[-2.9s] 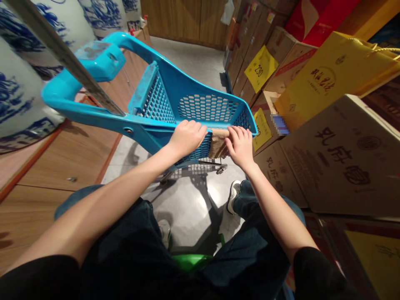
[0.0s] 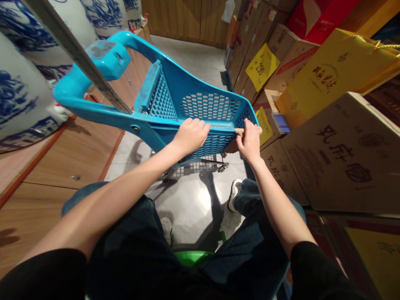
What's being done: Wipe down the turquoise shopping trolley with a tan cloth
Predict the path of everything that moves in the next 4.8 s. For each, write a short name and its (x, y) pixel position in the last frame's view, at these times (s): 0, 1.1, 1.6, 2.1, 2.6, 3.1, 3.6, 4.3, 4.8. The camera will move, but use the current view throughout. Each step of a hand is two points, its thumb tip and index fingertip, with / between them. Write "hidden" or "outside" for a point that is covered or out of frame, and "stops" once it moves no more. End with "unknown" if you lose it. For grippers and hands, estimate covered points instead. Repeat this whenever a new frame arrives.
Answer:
tan cloth: (236, 139) (238, 135) (242, 138) (245, 140) (225, 144) (224, 146) (221, 146) (221, 146) (231, 163)
right hand: (238, 135)/(241, 121) (227, 147)/(226, 144) unknown

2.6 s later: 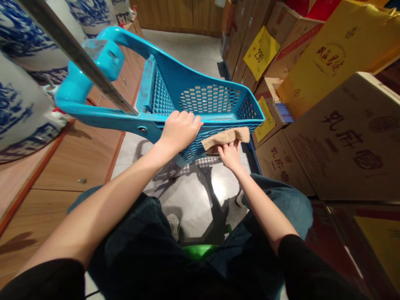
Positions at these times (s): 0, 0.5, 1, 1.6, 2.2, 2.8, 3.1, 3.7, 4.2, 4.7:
tan cloth: (226, 138) (225, 140) (221, 140) (222, 140) (233, 158) (250, 134) (253, 136) (239, 134) (232, 140) (219, 141)
right hand: (216, 150)/(217, 143) (213, 150)/(218, 141) (212, 150)/(215, 142) (217, 147)/(217, 143) (233, 142)/(227, 142) (234, 136)/(247, 125) (232, 139)/(246, 127) (227, 147)/(228, 136) (234, 142)/(232, 135) (213, 150)/(209, 143)

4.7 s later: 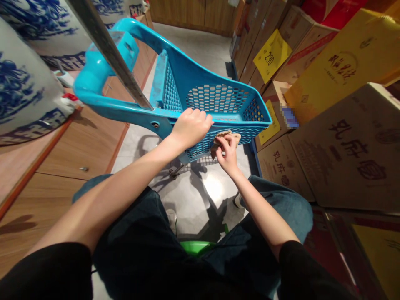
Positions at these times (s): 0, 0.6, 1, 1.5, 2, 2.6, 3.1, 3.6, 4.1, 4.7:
turquoise shopping trolley: (189, 96) (189, 96) (188, 96) (189, 96) (190, 101) (185, 102) stops
tan cloth: (224, 140) (222, 141) (226, 138) (210, 145) (204, 142) (200, 146) (196, 149) (197, 151) (195, 150) (190, 148)
left hand: (212, 122)/(206, 124) (211, 122)/(206, 123) (211, 122)/(205, 124) (211, 122)/(207, 123) (186, 112)/(194, 113) (171, 119)/(181, 108) (170, 118)/(181, 107) (170, 119)/(182, 110) stops
right hand: (218, 149)/(214, 141) (217, 150)/(210, 145) (220, 148)/(213, 142) (205, 156)/(196, 149) (199, 155)/(190, 148) (198, 154)/(191, 148) (196, 154)/(188, 149) (194, 158)/(188, 153) (193, 157)/(186, 151) (188, 158)/(179, 153)

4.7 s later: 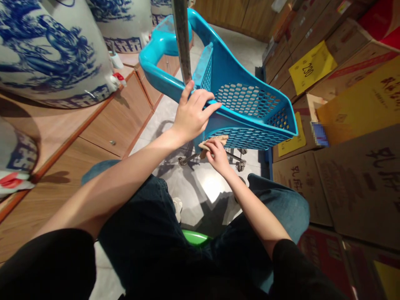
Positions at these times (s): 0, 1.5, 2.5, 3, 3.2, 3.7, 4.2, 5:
tan cloth: (212, 143) (203, 151) (208, 148) (208, 149) (214, 148) (217, 147) (228, 141) hidden
left hand: (208, 111)/(220, 105) (208, 112)/(220, 105) (208, 111)/(221, 105) (208, 110)/(220, 105) (208, 111)/(220, 105) (208, 110)/(219, 105) (203, 110)/(211, 101) (197, 97)/(204, 98)
right hand: (208, 152)/(201, 146) (206, 155)/(200, 151) (210, 150)/(204, 148) (215, 148)/(209, 147) (215, 149)/(209, 148) (220, 147)/(214, 146) (228, 143)/(223, 141) unknown

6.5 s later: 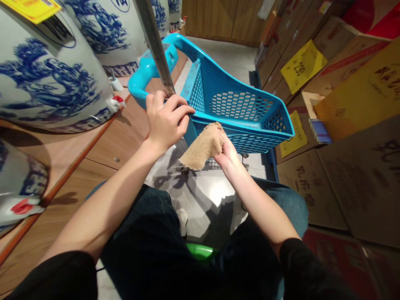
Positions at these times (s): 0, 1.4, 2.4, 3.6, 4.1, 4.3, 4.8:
tan cloth: (203, 147) (209, 130) (227, 132) (250, 126) (233, 130) (235, 128) (227, 126)
left hand: (185, 114)/(193, 114) (187, 115)/(195, 116) (188, 113)/(194, 117) (203, 123)/(210, 123) (209, 125)/(215, 126) (209, 126)/(215, 125) (207, 127)/(211, 129)
right hand: (214, 128)/(210, 130) (201, 151)/(194, 135) (221, 151)/(215, 135) (234, 144)/(230, 130) (218, 148)/(213, 128) (221, 147)/(213, 129) (218, 148)/(210, 131)

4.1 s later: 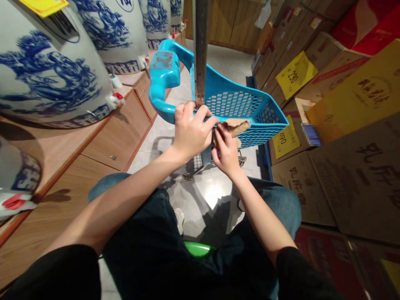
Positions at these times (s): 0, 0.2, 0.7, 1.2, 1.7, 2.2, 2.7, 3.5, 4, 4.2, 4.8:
tan cloth: (233, 130) (235, 128) (227, 126) (234, 129) (256, 134) (263, 132) (258, 133) (235, 140) (221, 148) (222, 146) (234, 134)
left hand: (211, 124)/(216, 125) (210, 124)/(216, 124) (209, 125)/(212, 128) (208, 125)/(211, 128) (206, 125)/(211, 129) (207, 124)/(211, 128) (209, 124)/(213, 128) (209, 123)/(212, 128) (210, 123)/(213, 128) (209, 123)/(214, 127) (229, 135)/(240, 124)
right hand: (218, 147)/(213, 128) (220, 146)/(214, 129) (218, 147)/(211, 130) (224, 147)/(221, 130) (241, 144)/(242, 129) (247, 142)/(248, 129) (240, 144)/(240, 131) (225, 151)/(220, 140) (213, 159)/(209, 157) (213, 158)/(209, 157) (217, 148)/(212, 143)

